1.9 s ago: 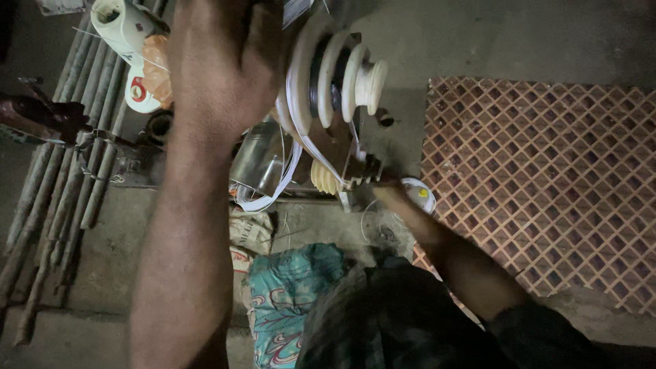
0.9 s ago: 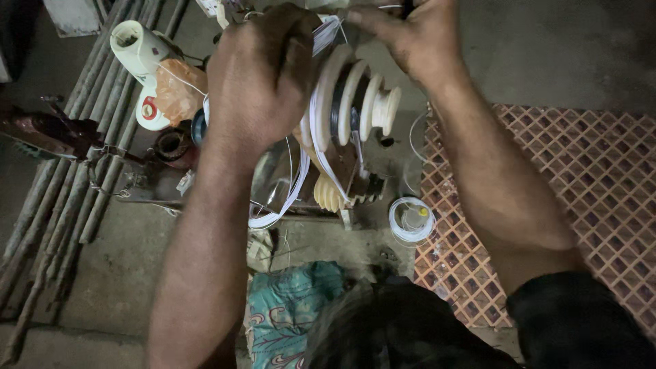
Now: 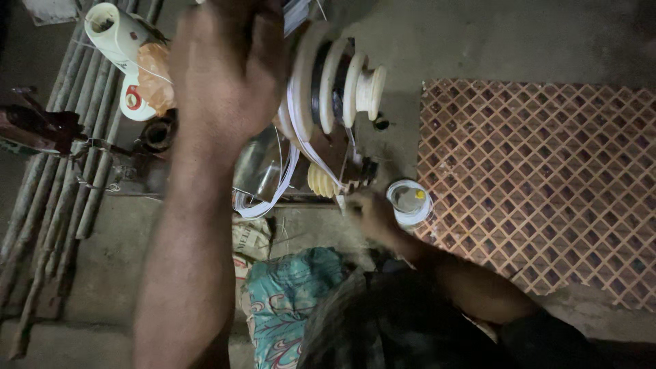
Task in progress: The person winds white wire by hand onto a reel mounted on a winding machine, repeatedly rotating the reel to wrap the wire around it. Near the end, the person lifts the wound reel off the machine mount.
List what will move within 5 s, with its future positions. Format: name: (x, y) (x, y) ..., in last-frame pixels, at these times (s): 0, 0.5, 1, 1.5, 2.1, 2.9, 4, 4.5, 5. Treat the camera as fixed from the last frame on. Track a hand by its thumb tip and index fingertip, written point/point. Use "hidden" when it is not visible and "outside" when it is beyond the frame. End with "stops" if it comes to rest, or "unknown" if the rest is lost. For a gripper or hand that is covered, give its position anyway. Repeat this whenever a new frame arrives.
left hand: (260, 16)/(273, 15) (268, 17)/(284, 11) (262, 26)/(279, 13) (264, 21)/(279, 17) (278, 17)/(291, 14) (257, 26)/(276, 25) (270, 25)/(285, 21) (258, 28)/(278, 21) (273, 26)/(281, 23)
right hand: (344, 206)/(344, 198) (313, 87)/(337, 73) (360, 120)/(358, 118) (338, 207)/(342, 205) (312, 48)/(339, 31) (350, 169)/(354, 174) (355, 26)/(366, 36) (361, 147)/(359, 149) (336, 220)/(340, 215)

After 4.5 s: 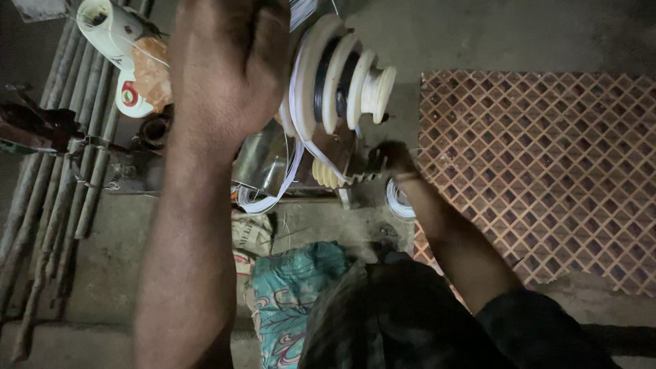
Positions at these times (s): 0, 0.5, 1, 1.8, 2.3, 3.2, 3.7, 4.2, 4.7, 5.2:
white wire: (298, 128) (307, 124) (304, 126) (296, 125) (307, 120) (296, 127) (318, 125) (318, 132) (312, 130) (325, 127)
left hand: (259, 13)/(279, 5) (274, 12)/(282, 8) (280, 11)/outside (267, 17)/(285, 11) (282, 3)/outside (271, 20)/(287, 15) (286, 10)/outside (290, 16)/(297, 8) (278, 32)/(280, 38) (288, 16)/outside
right hand: (363, 139)/(360, 141) (340, 213)/(343, 208) outside (349, 185)/(349, 182) (314, 165)/(337, 162) (356, 149)/(351, 145) (345, 201)/(347, 196) (382, 5)/outside (359, 157)/(364, 157) (352, 215)/(354, 208)

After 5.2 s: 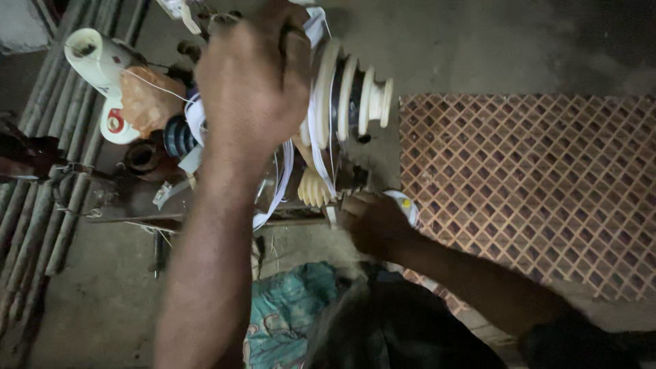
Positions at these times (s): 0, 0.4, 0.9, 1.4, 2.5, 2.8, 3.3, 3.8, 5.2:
white wire: (315, 144) (315, 146) (302, 135) (313, 130) (317, 137) (328, 126) (320, 132) (321, 131) (334, 126)
left hand: (284, 40)/(294, 26) (293, 44)/(300, 31) (274, 44)/(292, 30) (288, 39)/(292, 48) (276, 46)/(283, 40) (291, 39)/(298, 34) (281, 45)/(291, 46) (280, 43)/(291, 46) (288, 38)/(302, 34)
right hand: (343, 227)/(345, 220) (357, 58)/(370, 40) (354, 160)/(353, 158) (347, 230)/(346, 222) (341, 219)/(340, 212) (335, 197)/(346, 193) (357, 114)/(361, 112) (340, 230)/(343, 223) (348, 219)/(354, 212)

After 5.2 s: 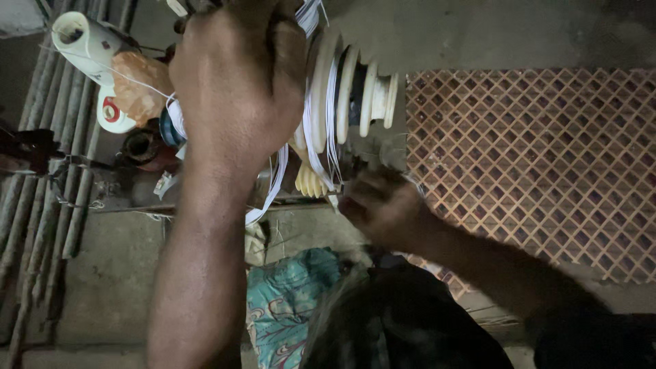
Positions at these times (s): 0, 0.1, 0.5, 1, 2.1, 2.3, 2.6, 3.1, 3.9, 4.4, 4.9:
white wire: (331, 118) (331, 114) (332, 117) (325, 115) (321, 116) (319, 116) (327, 112) (325, 111) (318, 110) (314, 115) (307, 115)
left hand: (270, 31)/(287, 25) (273, 27)/(288, 20) (267, 33)/(286, 25) (260, 37)/(270, 32) (266, 36)/(279, 41) (257, 38)/(279, 39) (270, 31)/(286, 23) (271, 34)/(287, 25) (268, 27)/(286, 11) (256, 39)/(279, 34) (249, 43)/(260, 53)
right hand: (347, 216)/(353, 209) (345, 191)/(368, 191) (357, 56)/(371, 65) (352, 180)/(354, 181) (358, 140)/(360, 146) (349, 181)/(352, 185) (349, 207)/(354, 200) (358, 55)/(371, 51) (343, 180)/(359, 181) (358, 91)/(361, 87) (353, 195)/(358, 192)

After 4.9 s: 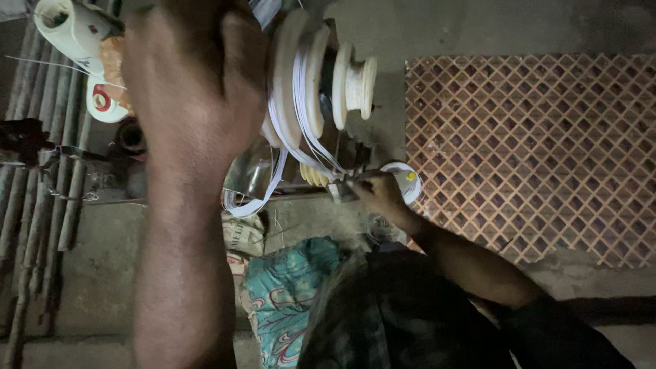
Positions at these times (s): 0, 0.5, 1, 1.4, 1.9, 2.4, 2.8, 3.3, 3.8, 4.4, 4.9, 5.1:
white wire: (300, 103) (312, 91) (307, 101) (307, 99) (308, 98) (306, 101) (308, 100) (315, 100) (307, 100) stops
left hand: (222, 28)/(236, 39) (249, 8)/outside (229, 18)/(251, 18) (228, 20)/(256, 14) (237, 15)/outside (229, 22)/(252, 12) (233, 19)/(256, 9) (237, 19)/(258, 7) (231, 16)/(253, 17) (231, 23)/(253, 13) (224, 22)/(249, 34) (227, 21)/(254, 18)
right hand: (349, 186)/(354, 183) (328, 120)/(356, 101) (352, 124)/(350, 112) (340, 204)/(342, 198) (335, 15)/(367, 6) (349, 148)/(346, 146) (342, 193)/(347, 187) (353, 41)/(361, 42) (340, 200)/(345, 196) (345, 10)/(367, 13) (344, 177)/(350, 180) (338, 201)/(344, 197)

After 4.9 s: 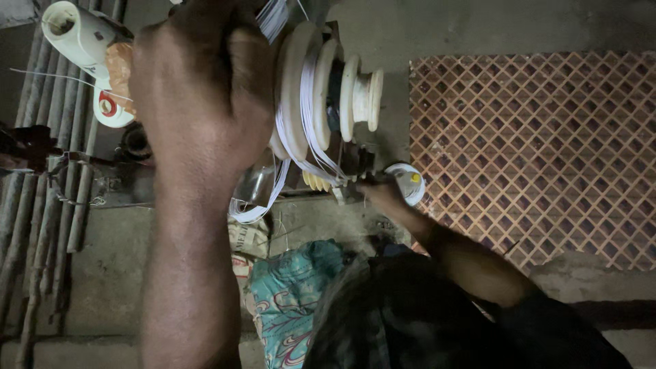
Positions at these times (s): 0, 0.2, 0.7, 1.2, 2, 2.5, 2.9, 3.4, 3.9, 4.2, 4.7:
left hand: (229, 34)/(254, 44) (233, 33)/(259, 28) (234, 30)/(264, 18) (227, 36)/(261, 15) (233, 28)/(266, 4) (232, 33)/(261, 21) (236, 27)/(264, 10) (235, 34)/(262, 22) (239, 27)/(264, 30) (243, 28)/(263, 3) (237, 35)/(266, 17)
right hand: (348, 180)/(355, 183) (343, 206)/(349, 202) (347, 12)/(373, 9) (352, 179)/(353, 175) (353, 36)/(368, 36) (349, 198)/(351, 192) (323, 158)/(346, 146) (356, 118)/(356, 108) (343, 210)/(349, 206) (321, 193)/(342, 191) (365, 89)/(365, 87)

